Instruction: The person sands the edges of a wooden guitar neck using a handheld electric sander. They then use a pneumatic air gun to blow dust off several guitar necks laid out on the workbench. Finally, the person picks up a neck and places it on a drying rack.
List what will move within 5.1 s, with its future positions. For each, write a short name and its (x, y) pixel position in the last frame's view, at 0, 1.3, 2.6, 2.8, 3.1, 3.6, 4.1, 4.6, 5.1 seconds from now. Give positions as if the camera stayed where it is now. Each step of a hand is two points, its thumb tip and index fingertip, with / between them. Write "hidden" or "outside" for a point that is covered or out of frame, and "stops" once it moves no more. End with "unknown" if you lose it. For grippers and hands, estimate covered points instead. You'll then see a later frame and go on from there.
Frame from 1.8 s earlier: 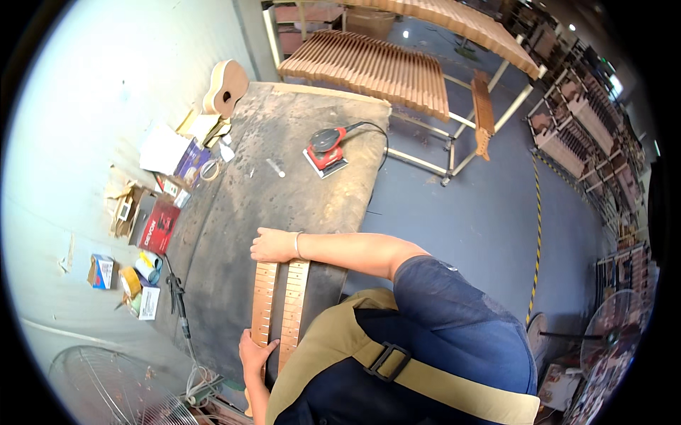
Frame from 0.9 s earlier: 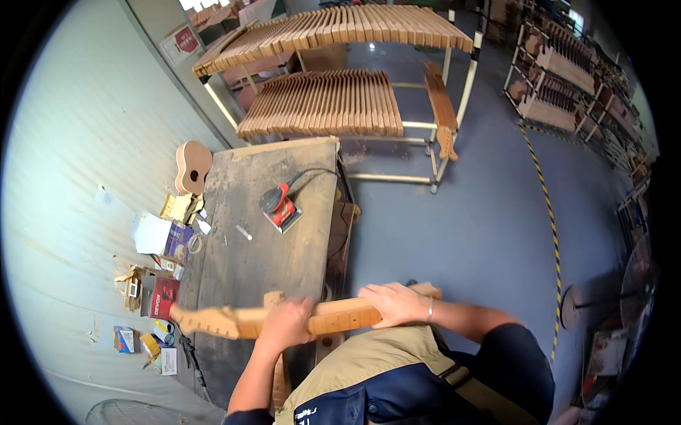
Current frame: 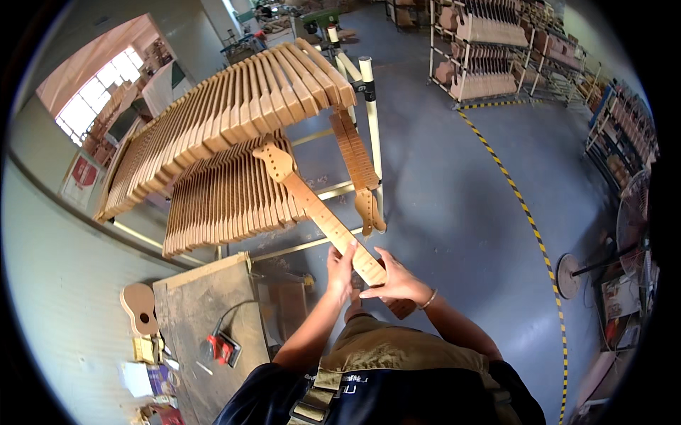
maple guitar neck: outside outside outside outside outside outside outside (300, 325) (323, 205)
left hand: (351, 240)/(348, 240) (334, 160)/(333, 168) outside outside outside outside outside (303, 328)/(303, 332) (312, 182)/(314, 197)
right hand: (365, 295)/(381, 251) (397, 307)/(406, 296) (370, 366)/(353, 365) (323, 404)/(300, 407) (258, 420)/outside (262, 413)/(256, 416) (291, 405)/(281, 408) (394, 306)/(383, 284) (442, 280)/(441, 266)

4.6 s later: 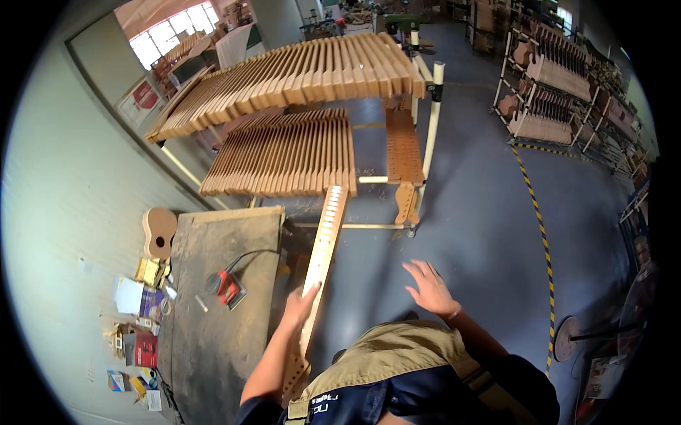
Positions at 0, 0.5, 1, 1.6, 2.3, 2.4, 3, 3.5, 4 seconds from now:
maple guitar neck: (316, 279) (370, 183) (373, 180) (381, 176) (377, 156) (377, 156) hidden hidden hidden
guitar neck with dark fretboard: hidden hidden hidden hidden hidden hidden hidden (384, 190) (376, 177)
left hand: (317, 285)/(313, 293) (365, 160)/(362, 176) (374, 155)/(368, 165) (376, 169)/(365, 172) (348, 268)/(348, 265) (334, 260)/(334, 257) (293, 277)/(292, 271) (297, 265)/(293, 258) (298, 270)/(294, 263)
right hand: (408, 290)/(405, 265) (456, 285)/(460, 271) (414, 293)/(420, 289) (418, 281)/(422, 278) (382, 237)/(382, 224) (365, 221)/(369, 208) (336, 164)/(351, 154) (357, 169)/(367, 165) (358, 156)/(372, 141)

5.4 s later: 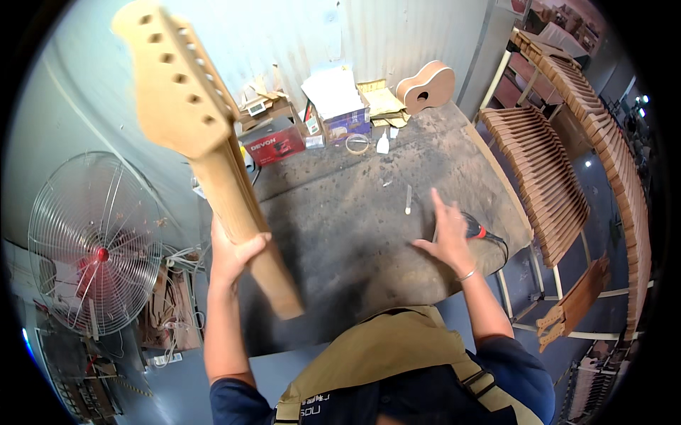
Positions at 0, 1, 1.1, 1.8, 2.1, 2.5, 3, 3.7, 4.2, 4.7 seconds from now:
guitar neck with dark fretboard: (226, 197) (297, 261) (298, 261) (301, 277) (309, 294) stops
pair of pale guitar necks: (232, 159) (291, 233) (284, 232) stops
small metal scraper blade: hidden hidden hidden (356, 253) (360, 279) hidden hidden hidden hidden hidden
left hand: (266, 237)/(244, 200) (291, 272)/(284, 246) (298, 272)/(293, 256) (306, 261)/(300, 268) (305, 265)/(307, 281) stops
right hand: (417, 245)/(437, 190) (367, 146)/(369, 144) (367, 145)/(370, 144) (367, 255)/(355, 249) (373, 279)/(355, 275) (375, 287)/(354, 284) (375, 285)/(354, 284) (373, 288)/(356, 287) (371, 286)/(356, 288) (372, 290)/(360, 290)

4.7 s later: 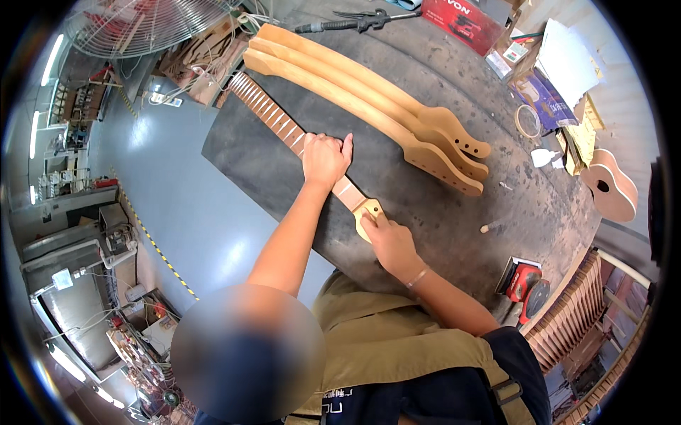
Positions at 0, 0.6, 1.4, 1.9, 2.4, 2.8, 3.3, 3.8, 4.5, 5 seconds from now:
right hand: (375, 235)/(368, 222) (377, 234)/(369, 220) (376, 232)/(369, 220) (372, 233)/(368, 220) (373, 228)/(366, 216) (376, 234)/(370, 221) (376, 236)/(368, 221) (375, 237)/(367, 222) (367, 220)/(360, 216) (366, 215)/(359, 213)

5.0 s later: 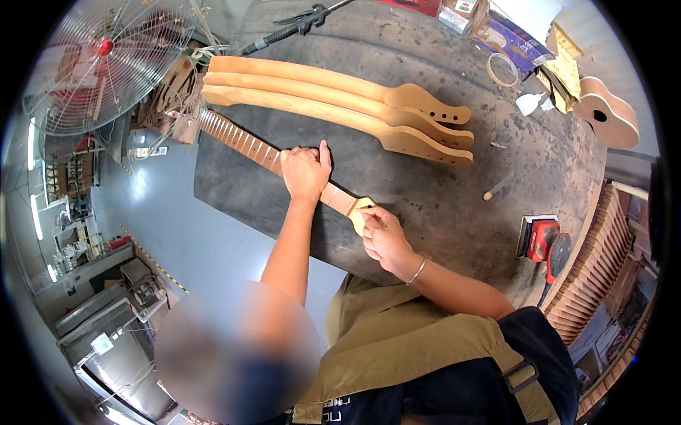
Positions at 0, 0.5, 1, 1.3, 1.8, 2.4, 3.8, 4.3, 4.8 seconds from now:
guitar neck with dark fretboard: (309, 181) (308, 181) (308, 180) (308, 178) (309, 180) (309, 179) (309, 179) (310, 179) (317, 142)
small metal scraper blade: (363, 210) (365, 211) (368, 212) (366, 213) (369, 197) hidden hidden (442, 204) (449, 223)
left hand: (324, 142)/(316, 164) (324, 142)/(315, 163) (324, 142)/(316, 163) (325, 142)/(316, 164) (325, 143)/(317, 164) (326, 142)/(319, 163) (327, 145)/(320, 164) (333, 143)/(323, 162) (324, 119)/(330, 104)
right hand: (363, 214)/(356, 214) (368, 233)/(363, 221) (372, 218)/(363, 218) (372, 219)/(364, 219) (377, 209)/(367, 211) (389, 240)/(365, 218) (386, 237)/(368, 216) (447, 219)/(444, 205) (452, 241)/(454, 226)

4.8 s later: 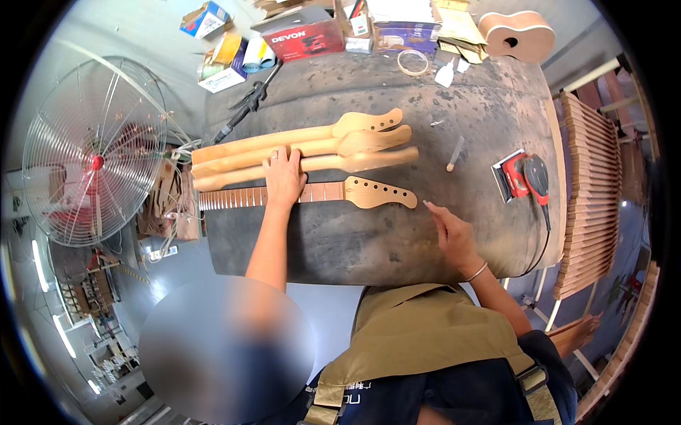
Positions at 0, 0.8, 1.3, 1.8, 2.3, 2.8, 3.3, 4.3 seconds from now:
maple guitar neck: (306, 164) (317, 255) (319, 252) (323, 245) (323, 246) (322, 245) (324, 248) (321, 257)
small metal scraper blade: (427, 204) (368, 256) hidden hidden hidden hidden hidden hidden
left hand: (298, 171)/(296, 157) (325, 256)/(322, 246) (321, 224)/(324, 237) (322, 222)/(328, 235) (321, 223)/(327, 237) (323, 223)/(329, 237) (324, 224)/(330, 237) (320, 229)/(325, 242)
right hand: (437, 217)/(431, 204) (389, 262)/(373, 255) (386, 253)/(366, 251) (382, 252)/(360, 253) (387, 250)/(365, 250) (387, 252)/(362, 251) (382, 254)/(363, 253) (392, 258)/(372, 257)

